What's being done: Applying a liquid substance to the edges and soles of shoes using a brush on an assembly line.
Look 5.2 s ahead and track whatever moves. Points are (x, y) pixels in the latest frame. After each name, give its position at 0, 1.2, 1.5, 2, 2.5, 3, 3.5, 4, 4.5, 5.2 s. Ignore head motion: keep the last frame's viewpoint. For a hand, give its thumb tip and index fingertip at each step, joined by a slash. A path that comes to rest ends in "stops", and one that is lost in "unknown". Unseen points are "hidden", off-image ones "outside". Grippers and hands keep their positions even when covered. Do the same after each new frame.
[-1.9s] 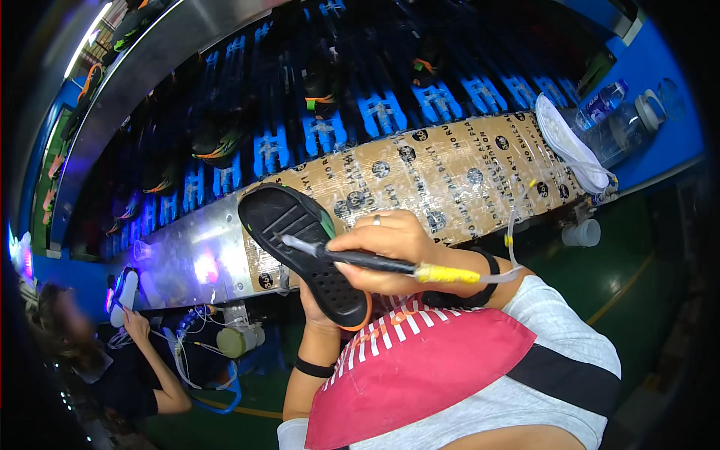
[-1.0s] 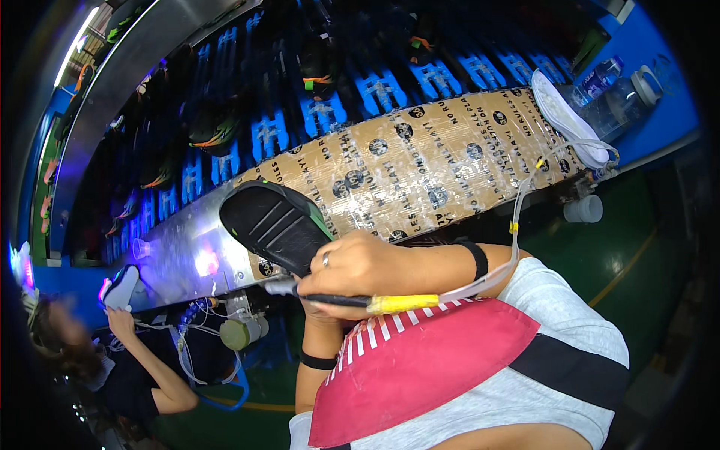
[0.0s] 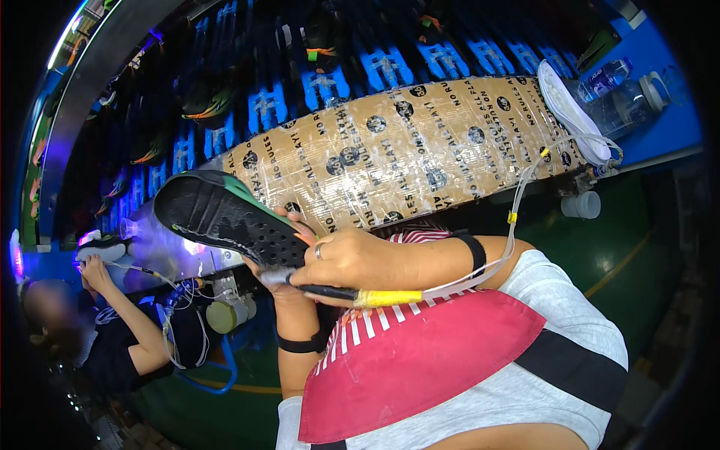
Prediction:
black glue brush with yellow tape and feed tube: (335, 292) (358, 268) (366, 277) (362, 270) (371, 243) (376, 190) (364, 198) (300, 211) (298, 229) (310, 239)
black shoe sole with orange and green trim: (234, 225) (289, 196) (310, 204) (325, 216) (276, 194) (281, 226) (288, 231) (300, 229) (293, 219) (259, 207)
left hand: (238, 250)/(266, 211) (253, 231)/(277, 209) (274, 223)/(296, 211) (290, 223)/(309, 217) (251, 210)/(276, 197) (242, 247)/(264, 214) (267, 252)/(292, 219) (270, 257)/(301, 214) (267, 262)/(291, 213) (246, 248)/(277, 203)
right hand: (313, 288)/(297, 280) (344, 291)/(322, 289) (347, 285)/(329, 285) (343, 281)/(327, 279) (355, 263)/(338, 257) (359, 209)/(345, 189) (330, 215)/(318, 201) (279, 205)/(281, 188) (281, 225)/(279, 209) (285, 247)/(275, 230)

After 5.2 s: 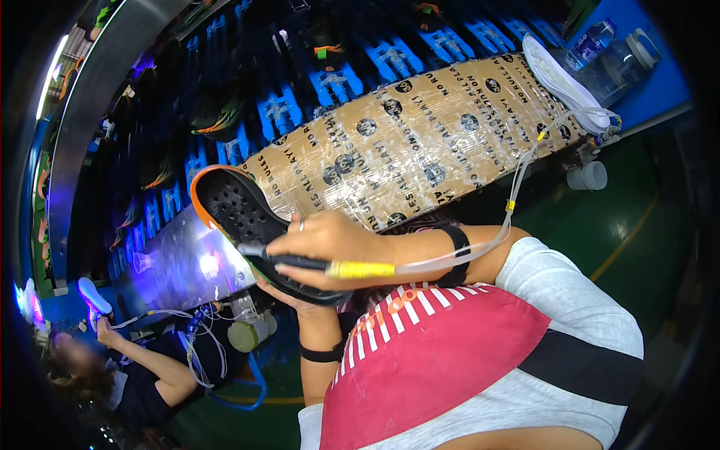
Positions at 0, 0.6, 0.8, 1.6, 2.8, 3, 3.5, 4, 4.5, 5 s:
black glue brush with yellow tape and feed tube: (309, 263) (324, 269) (330, 283) (352, 279) (382, 292) (373, 287) (361, 213) (354, 266) (372, 190) (369, 172)
black shoe sole with orange and green trim: (259, 234) (218, 254) (215, 263) (237, 244) (308, 256) (303, 258) (315, 243) (295, 235) (241, 245) (164, 270)
left hand: (252, 277)/(275, 227) (228, 289)/(237, 231) (226, 291)/(228, 236) (207, 297)/(258, 230) (278, 239)/(299, 241) (273, 245)/(294, 244) (278, 248)/(312, 232) (265, 251)/(291, 229) (215, 309)/(216, 281) (170, 341)/(148, 327)
right hand: (286, 274)/(273, 260) (303, 295)/(286, 281) (317, 313)/(297, 301) (341, 307)/(319, 300) (366, 290)/(344, 299) (360, 284)/(338, 292) (338, 246)/(330, 235) (334, 261)/(320, 252) (348, 204)/(337, 185) (346, 186)/(338, 169)

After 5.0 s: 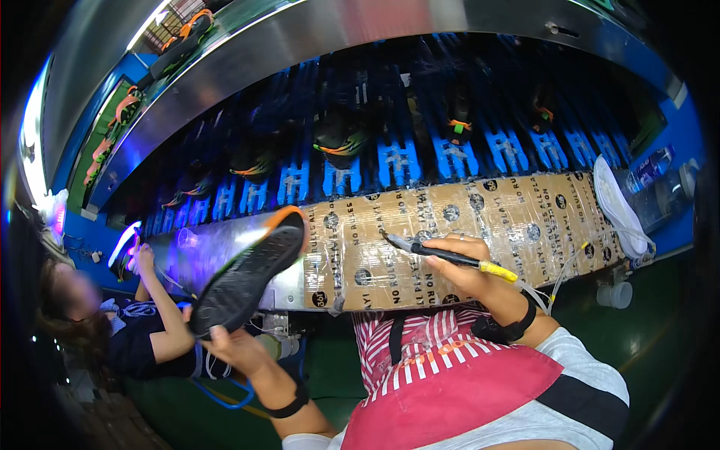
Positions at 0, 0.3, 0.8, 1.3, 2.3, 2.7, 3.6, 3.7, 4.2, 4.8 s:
black glue brush with yellow tape and feed tube: (450, 256) (435, 247) (439, 213) (430, 191) (413, 181) (414, 180) (419, 178) (425, 181) (472, 208) (484, 216)
black shoe sole with orange and green trim: (250, 273) (102, 246) (131, 103) (137, 91) (133, 98) (133, 98) (133, 98) (133, 98) (133, 98) hidden
black shoe sole with orange and green trim: hidden hidden hidden hidden (118, 111) (114, 113) (98, 127) (92, 143) (315, 282) (348, 318)
left hand: (211, 328)/(188, 305) (84, 314)/(80, 289) (127, 113)/(120, 130) (137, 106)/(116, 131) (119, 130)/(110, 113) (119, 129)/(110, 113) (76, 162)/(79, 152) (66, 188)/(70, 168) (292, 358)/(281, 340) (360, 383)/(345, 357)
right hand: (428, 261)/(425, 246) (423, 248)/(419, 233) (419, 219)/(419, 205) (411, 197)/(410, 184) (393, 185)/(396, 176) (394, 183)/(398, 174) (397, 180)/(397, 165) (404, 183)/(404, 167) (451, 208)/(448, 190) (468, 221)/(463, 203)

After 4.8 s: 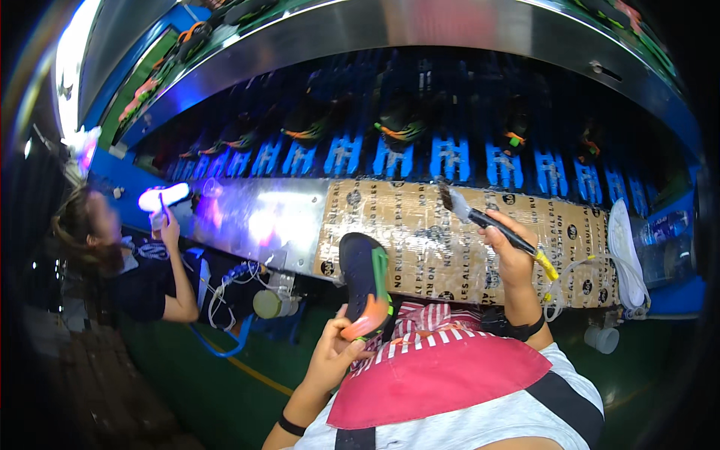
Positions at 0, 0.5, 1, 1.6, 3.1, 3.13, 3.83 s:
black glue brush with yellow tape and feed tube: (501, 231) (471, 247) (431, 274) (367, 328) (388, 323) (391, 322) (394, 323)
black shoe sole with orange and green trim: (366, 286) (367, 284) (325, 259) (358, 259) (298, 248) (296, 249) (325, 234)
left hand: (360, 343)/(354, 318) (352, 295)/(389, 295) (307, 270)/(360, 264) (354, 292)/(363, 274) (291, 266)/(331, 242) (288, 267)/(328, 242) (301, 265)/(335, 246)
right hand: (486, 231)/(486, 214) (460, 251)/(459, 233) (408, 279)/(403, 262) (351, 314)/(350, 302) (362, 335)/(352, 320) (363, 336)/(352, 321) (370, 331)/(358, 320)

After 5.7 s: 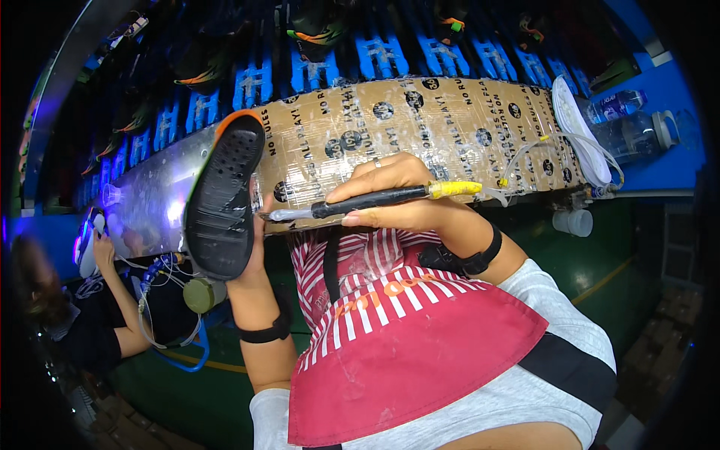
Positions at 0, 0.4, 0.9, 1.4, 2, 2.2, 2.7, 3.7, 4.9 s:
black glue brush with yellow tape and feed tube: (374, 199) (370, 180) (317, 172) (316, 182) (291, 235) (301, 220) (302, 265) (337, 267) (361, 273)
black shoe sole with orange and green trim: (225, 197) (264, 203) (286, 200) (290, 204) (271, 192) (266, 194) (230, 183) (205, 188) (304, 221)
left hand: (213, 207)/(224, 174) (235, 226)/(265, 192) (259, 226)/(292, 191) (256, 238)/(292, 200) (250, 238)/(278, 197) (247, 235)/(266, 195) (228, 236)/(262, 184) (179, 251)/(218, 179) (273, 198)/(287, 193)
right hand: (349, 223)/(332, 200) (338, 197)/(328, 176) (287, 165)/(293, 148) (284, 178)/(287, 157) (272, 230)/(264, 214) (271, 221)/(267, 201) (278, 263)/(268, 244) (318, 285)/(299, 273) (343, 276)/(317, 277)

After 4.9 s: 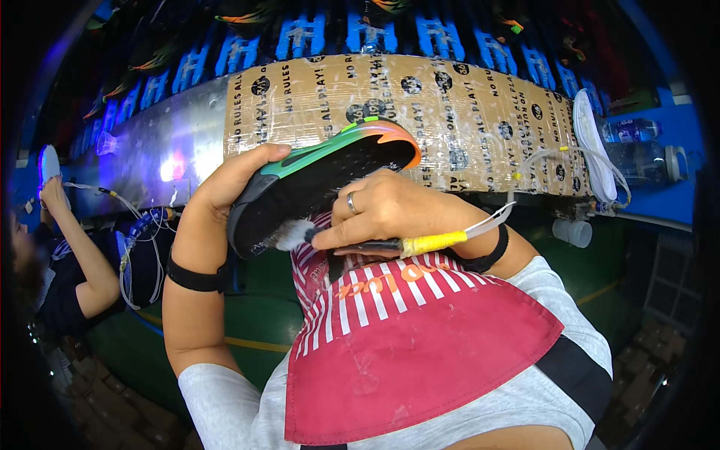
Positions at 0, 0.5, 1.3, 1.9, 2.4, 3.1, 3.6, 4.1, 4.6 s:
black glue brush with yellow tape and feed tube: (374, 244) (367, 252) (387, 177) (451, 98) (460, 92) (446, 98) (444, 101) (441, 107) (446, 110)
black shoe sole with orange and green trim: (315, 182) (300, 187) (284, 164) (249, 186) (241, 173) (213, 142) hidden hidden hidden
left hand: (287, 151)/(300, 150) (261, 157)/(280, 165) (239, 186)/(283, 160) (239, 219)/(255, 187) (170, 251)/(185, 202) (175, 192)/(138, 164) unknown
right hand: (353, 245)/(325, 243) (348, 241)/(323, 238) (348, 180)/(338, 156) (426, 88)/(422, 71) (435, 79)/(433, 69) (427, 89)/(424, 83) (426, 95)/(423, 88) (425, 104)/(421, 95) (435, 106)/(431, 100)

